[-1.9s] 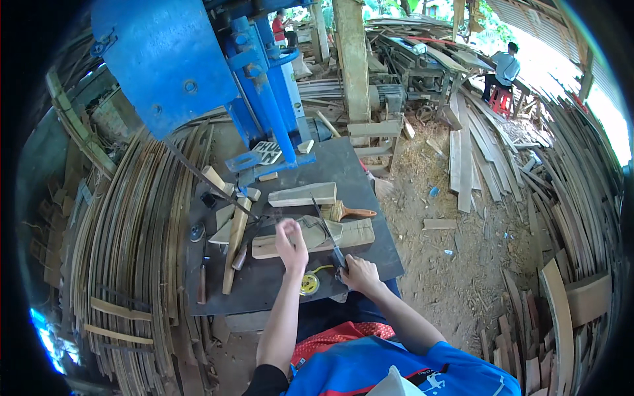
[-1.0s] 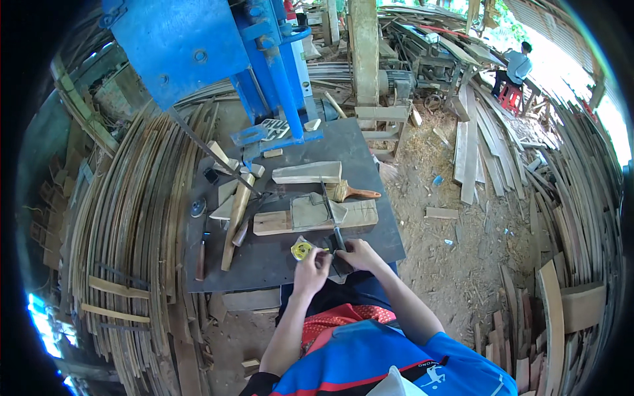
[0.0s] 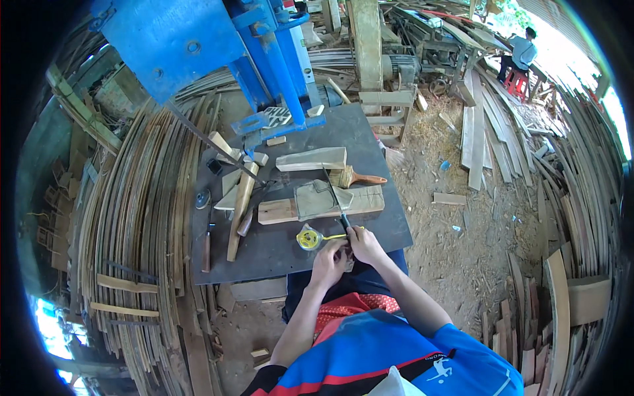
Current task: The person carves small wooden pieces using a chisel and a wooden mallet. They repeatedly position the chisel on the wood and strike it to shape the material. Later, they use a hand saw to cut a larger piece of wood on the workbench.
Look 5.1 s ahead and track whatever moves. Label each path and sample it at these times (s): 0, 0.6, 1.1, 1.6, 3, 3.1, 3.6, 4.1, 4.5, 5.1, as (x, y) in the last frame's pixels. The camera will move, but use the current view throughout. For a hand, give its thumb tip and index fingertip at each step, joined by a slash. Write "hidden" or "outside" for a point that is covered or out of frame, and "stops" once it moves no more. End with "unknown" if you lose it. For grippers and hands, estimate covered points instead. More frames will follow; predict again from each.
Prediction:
long dark metal file with handle: (340, 208) (343, 203) (344, 200) (341, 191) (343, 195) (351, 202) (355, 206) (357, 203) (346, 197) (355, 211)
small flat angular wooden piece: (319, 199) (319, 199) (333, 199) stops
left hand: (344, 252)/(346, 242) (344, 241)/(345, 237) (326, 191)/(315, 183) (328, 189)/(317, 185) (328, 188)/(317, 185) (330, 187)/(320, 185) (336, 187)/(326, 184) (330, 180)/(320, 179) (326, 183)/(316, 182) (324, 183)/(314, 182)
right hand: (349, 231)/(348, 232) (360, 230)/(365, 227) (363, 225)/(367, 222) (358, 218)/(365, 219) (357, 219)/(363, 220) (365, 231)/(371, 231) (367, 237)/(375, 239) (371, 232)/(378, 234) (363, 225)/(370, 227) (370, 242)/(378, 242)

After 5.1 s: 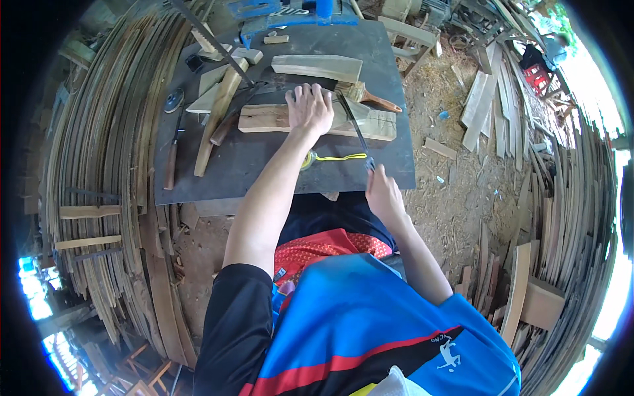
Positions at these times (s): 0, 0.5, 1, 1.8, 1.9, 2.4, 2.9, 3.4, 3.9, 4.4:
long dark metal file with handle: (359, 134) (373, 118) (353, 106) (296, 116) (299, 114) (301, 109) (293, 111) (301, 116) (293, 112) (292, 107)
small flat angular wooden piece: (339, 114) (341, 109) (344, 103) (278, 106) (283, 104) (283, 102) (285, 110) (289, 109) stops
left hand: (328, 94)/(316, 90) (345, 95)/(335, 90) (332, 89)/(322, 84) (266, 97)/(251, 92) (271, 93)/(252, 85) (270, 96)/(254, 93) (274, 101)/(255, 93) (274, 99)/(256, 100) stops
right hand: (369, 173)/(377, 175) (382, 151)/(384, 146) (363, 136)/(369, 139) (321, 143)/(328, 143) (323, 141)/(331, 145) (325, 133)/(332, 137) (314, 135)/(322, 136) (327, 149)/(333, 147) (317, 147)/(322, 144) (314, 144)/(320, 140)

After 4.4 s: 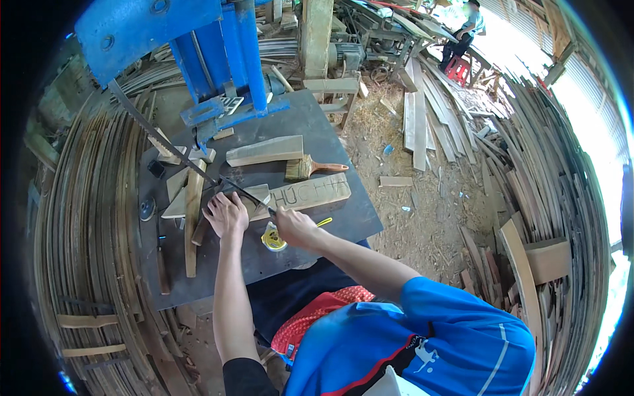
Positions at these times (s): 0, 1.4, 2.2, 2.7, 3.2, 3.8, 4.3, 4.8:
long dark metal file with handle: (252, 198) (261, 198) (263, 191) (269, 197) (280, 204) (272, 192) stops
small flat angular wooden piece: (251, 202) (260, 201) (267, 200) stops
left hand: (234, 194)/(222, 199) (241, 191)/(230, 194) (249, 189)/(238, 191) (249, 188)/(238, 192) (251, 189)/(240, 191) stops
right hand: (281, 225)/(284, 220) (294, 230)/(297, 223) (285, 217)/(290, 214) (294, 225)/(300, 222) (305, 233)/(313, 232) (294, 223)/(303, 223) stops

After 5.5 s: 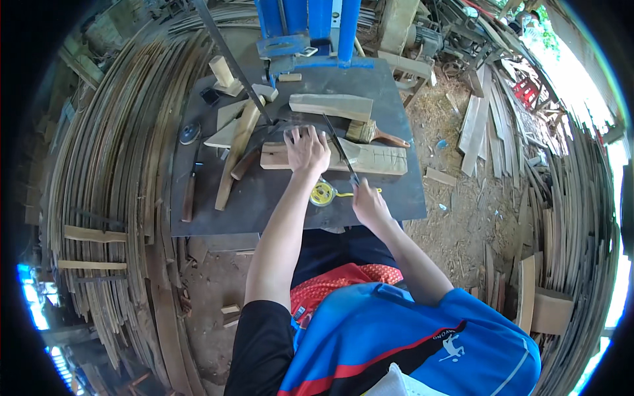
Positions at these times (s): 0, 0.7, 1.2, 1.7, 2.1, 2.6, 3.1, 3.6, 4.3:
long dark metal file with handle: (343, 154) (352, 170) (355, 167) (354, 168) (353, 166) (339, 146) stops
right hand: (353, 186)/(361, 190) (366, 207)/(374, 209) (365, 206)/(378, 201) (364, 204)/(377, 201) (371, 199)/(375, 199) (355, 183)/(361, 178) (350, 173)/(355, 175) (352, 177)/(356, 169) (356, 180)/(359, 175)

